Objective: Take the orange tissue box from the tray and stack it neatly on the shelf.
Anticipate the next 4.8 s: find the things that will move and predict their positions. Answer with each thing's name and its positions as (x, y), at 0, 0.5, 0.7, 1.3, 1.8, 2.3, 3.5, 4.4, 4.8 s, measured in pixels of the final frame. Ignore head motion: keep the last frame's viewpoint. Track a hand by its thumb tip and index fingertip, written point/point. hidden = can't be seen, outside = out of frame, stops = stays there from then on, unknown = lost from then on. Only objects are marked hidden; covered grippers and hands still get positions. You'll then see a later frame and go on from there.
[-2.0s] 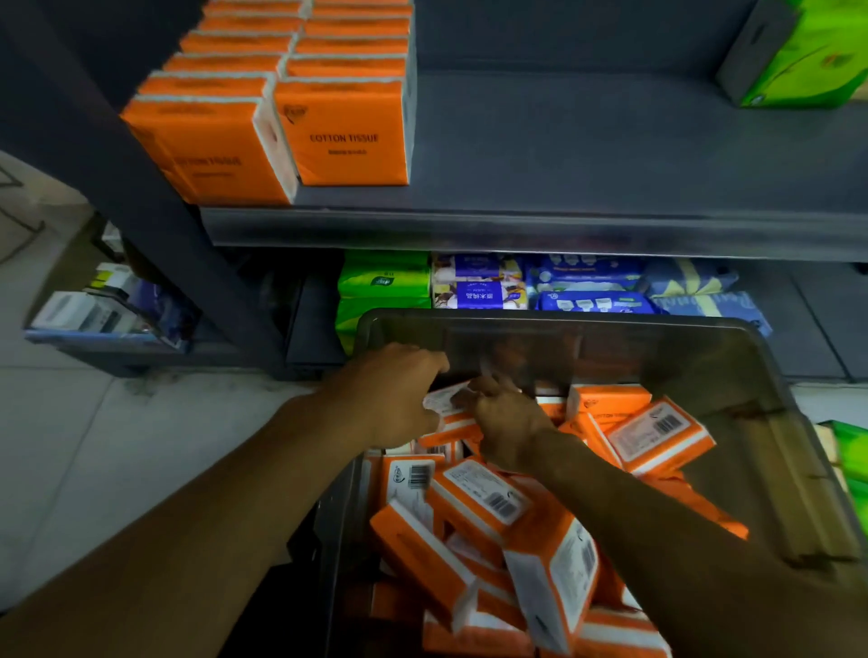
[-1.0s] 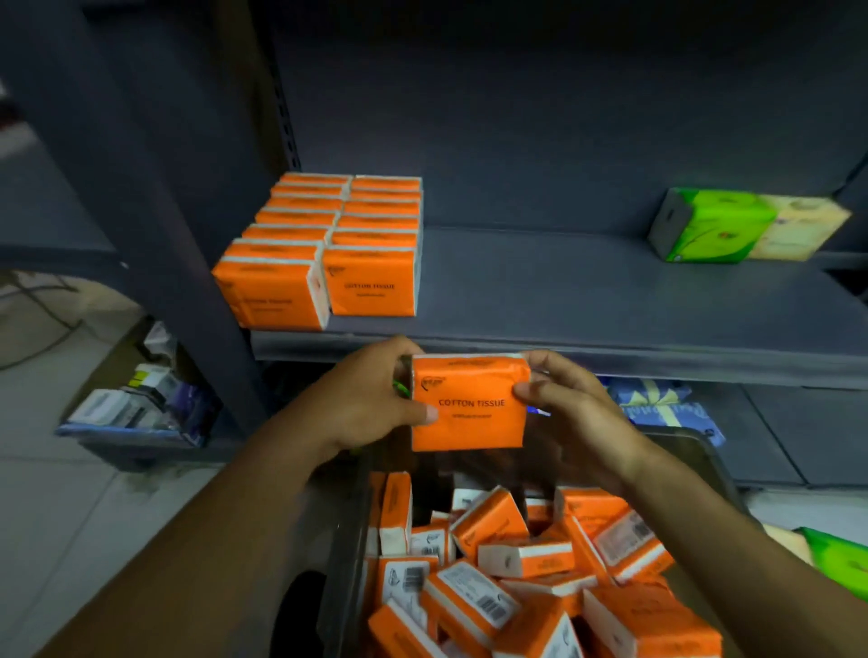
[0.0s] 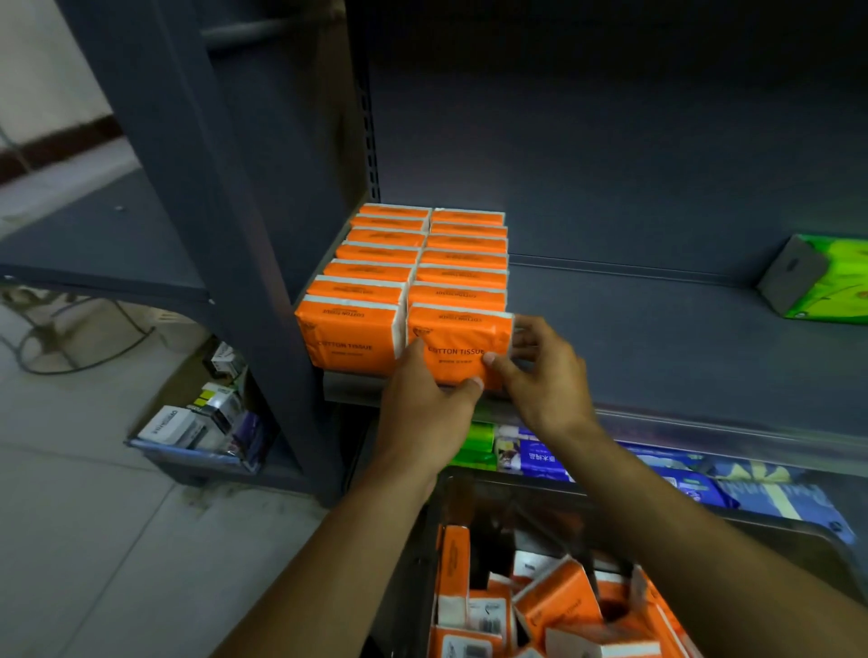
orange tissue pack: (601, 643) (601, 643) (601, 643) (580, 655) (612, 573) (647, 444) (591, 282) (534, 248) (533, 241)
left hand: (481, 370)/(446, 328) (504, 387)/(456, 337) (605, 462)/(590, 412) (596, 634)/(586, 568) (622, 623)/(625, 536) (627, 462)/(609, 413) (602, 301)/(573, 270) (578, 266)/(572, 256) (635, 326)/(638, 315)
right hand: (486, 353)/(502, 324) (555, 389)/(567, 353) (613, 468)/(621, 460) outside/(565, 624) (636, 594)/(618, 542) (699, 473)/(703, 409) (616, 288)/(624, 274) (563, 254)/(583, 239) (668, 318)/(669, 313)

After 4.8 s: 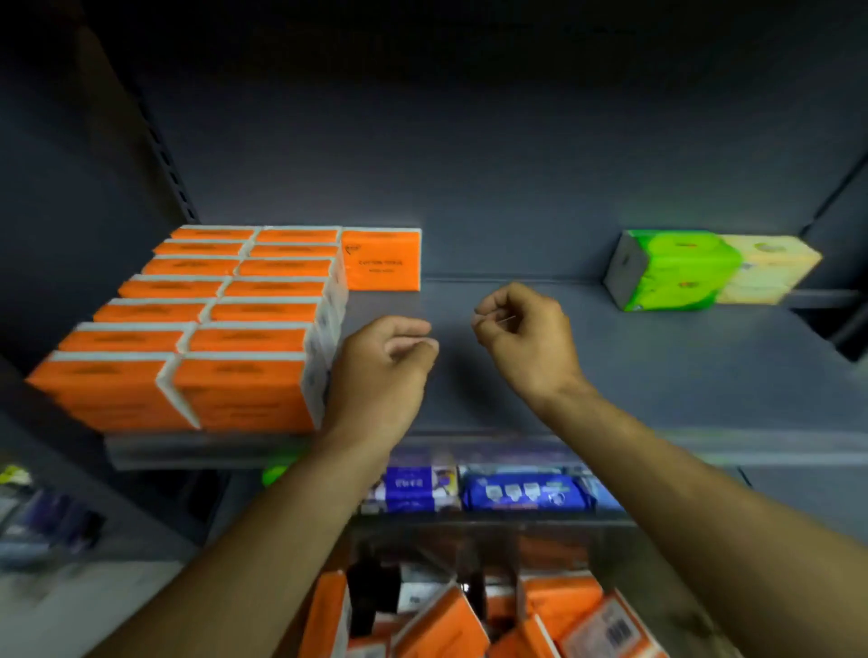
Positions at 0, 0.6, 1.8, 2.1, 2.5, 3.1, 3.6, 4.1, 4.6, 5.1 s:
orange tissue pack: (442, 628) (442, 628) (451, 618) (479, 546) (442, 468) (395, 311) (387, 275) (384, 273) (381, 261) (381, 261)
left hand: (436, 349)/(436, 339) (469, 646)/(471, 616) (450, 631)/(444, 564) (442, 585)/(441, 518) (391, 451)/(378, 395) (351, 307)/(332, 269) (337, 279)/(329, 256) (334, 278)/(329, 253) (382, 384)/(383, 362) (463, 599)/(463, 589)
right hand: (485, 332)/(481, 329) (503, 605)/(500, 601) (469, 628)/(465, 591) (520, 564)/(510, 502) (508, 495)/(502, 429) (434, 319)/(444, 284) (413, 280)/(424, 257) (407, 281)/(437, 254) (451, 361)/(449, 353) (491, 620)/(484, 604)

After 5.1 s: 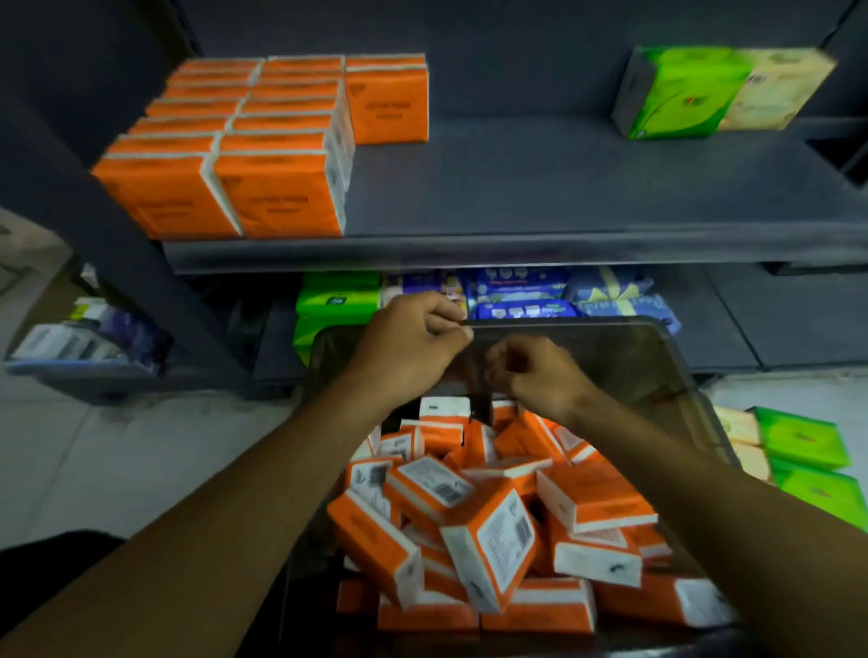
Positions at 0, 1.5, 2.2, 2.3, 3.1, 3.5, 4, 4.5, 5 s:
orange tissue pack: (488, 543) (444, 207) (395, 61) (397, 99) (390, 122) (388, 112) stops
orange tissue pack: hidden hidden hidden hidden hidden (412, 354) (425, 394) (431, 415) (445, 377)
left hand: (469, 331)/(469, 321) (426, 239)/(424, 214) (361, 77)/(348, 48) (362, 77)/(355, 52) (355, 73)/(353, 58) (404, 137)/(406, 119) (486, 374)/(482, 354) (428, 402)/(427, 384) (413, 398)/(416, 357)
right hand: (492, 375)/(487, 364) (501, 219)/(496, 194) (435, 93)/(445, 76) (425, 108)/(438, 91) (419, 121)/(444, 102) (480, 177)/(477, 166) (493, 393)/(496, 389) (442, 448)/(435, 403) (455, 382)/(447, 356)

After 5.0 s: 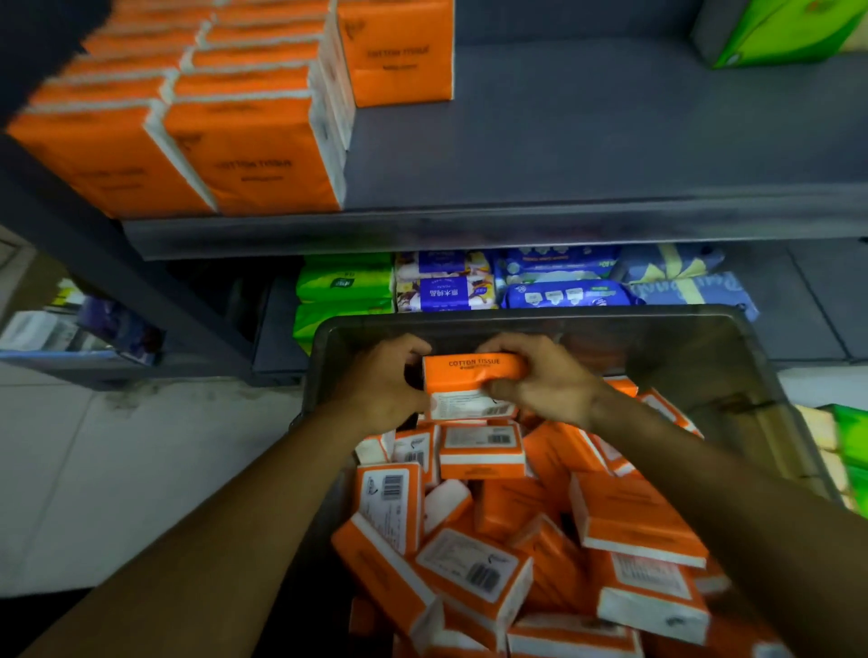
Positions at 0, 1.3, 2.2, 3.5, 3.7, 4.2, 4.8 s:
orange tissue pack: (472, 385) outside (394, 42) (397, 49) stops
orange tissue pack: (563, 454) (563, 454) (563, 454) (563, 454) (559, 448) (560, 419) (504, 250)
left hand: (433, 406)/(436, 355) (336, 41)/outside (419, 22)/outside (521, 404)/(517, 379) (522, 399)/(519, 376) (524, 391)/(521, 360) (465, 266)/(455, 184)
right hand: (483, 388)/(473, 357) (477, 52)/(485, 13) (434, 83)/(455, 53) (571, 407)/(570, 394) (562, 424)/(571, 404) (562, 405)/(559, 368) (563, 239)/(557, 155)

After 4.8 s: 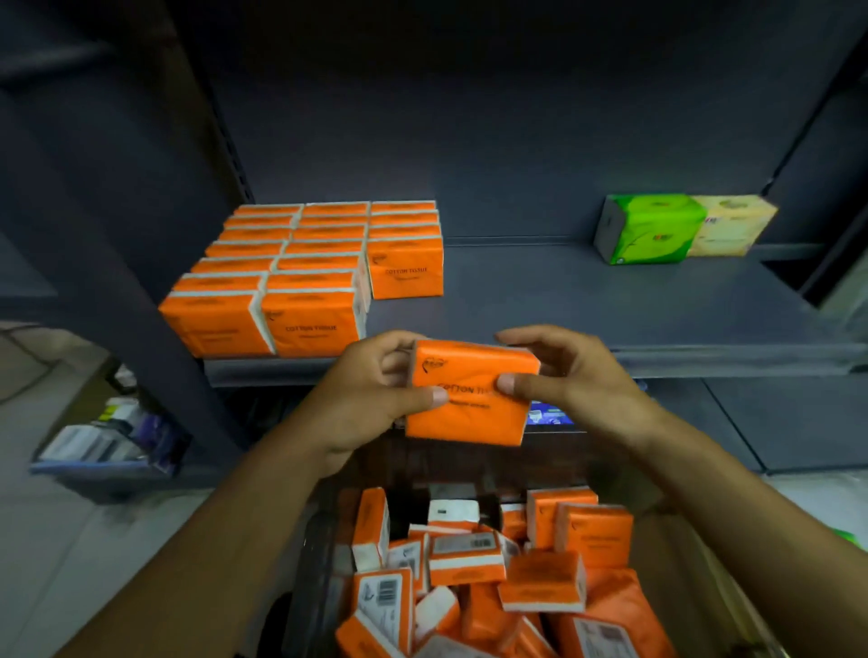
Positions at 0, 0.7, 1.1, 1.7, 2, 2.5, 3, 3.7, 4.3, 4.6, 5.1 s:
orange tissue pack: (469, 392) (441, 306) (420, 277) (403, 278) stops
orange tissue pack: (594, 535) (594, 535) (594, 535) (594, 535) (594, 535) (594, 535) (583, 526) (577, 502) (472, 393) (440, 347) (434, 293)
left hand: (448, 400)/(442, 353) (420, 311)/(404, 272) (417, 297)/(396, 269) (411, 294)/(394, 268) (412, 306)/(408, 283) (487, 442)/(483, 423) (519, 475)/(514, 446) (519, 456)/(516, 428) (458, 404)/(452, 365) (409, 342)/(398, 308) (414, 309)/(390, 283)
right hand: (501, 387)/(497, 341) (482, 309)/(483, 285) (448, 279)/(451, 259) (435, 284)/(455, 265) (463, 295)/(467, 277) (521, 450)/(517, 442) (587, 516)/(584, 491) (592, 509)/(582, 475) (479, 386)/(479, 327) (479, 352)/(483, 314) (461, 293)/(466, 269)

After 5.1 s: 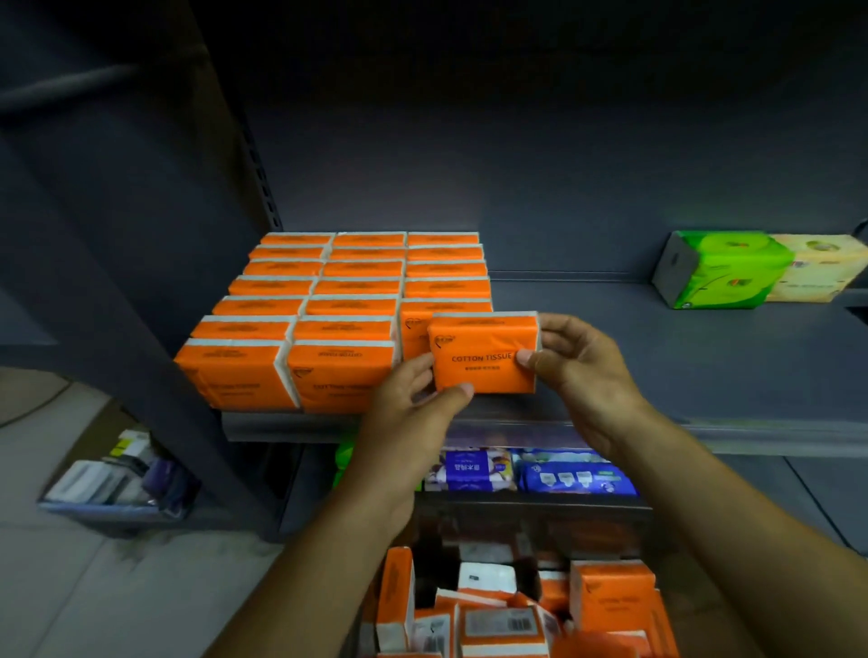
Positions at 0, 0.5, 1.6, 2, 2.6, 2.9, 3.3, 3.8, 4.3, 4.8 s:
orange tissue pack: (484, 353) (449, 350) (446, 337) stops
orange tissue pack: (502, 631) (502, 631) (502, 631) (502, 631) (488, 618) (524, 538) (502, 469) (476, 421) (456, 376) (447, 377)
left hand: (467, 380)/(435, 342) (467, 371)/(433, 344) (544, 530)/(527, 490) (500, 595)/(481, 544) (492, 583)/(477, 525) (498, 579)/(487, 494) (476, 488)/(473, 434) (446, 427)/(431, 380) (482, 406)/(437, 364) (480, 403)/(432, 362)
right hand: (515, 354)/(521, 324) (483, 351)/(493, 332) (564, 543)/(562, 528) (503, 622)/(504, 588) (511, 632)/(496, 588) (546, 558)/(528, 516) (541, 493)/(534, 435) (523, 431)/(524, 394) (496, 379)/(501, 352) (480, 390)/(493, 361)

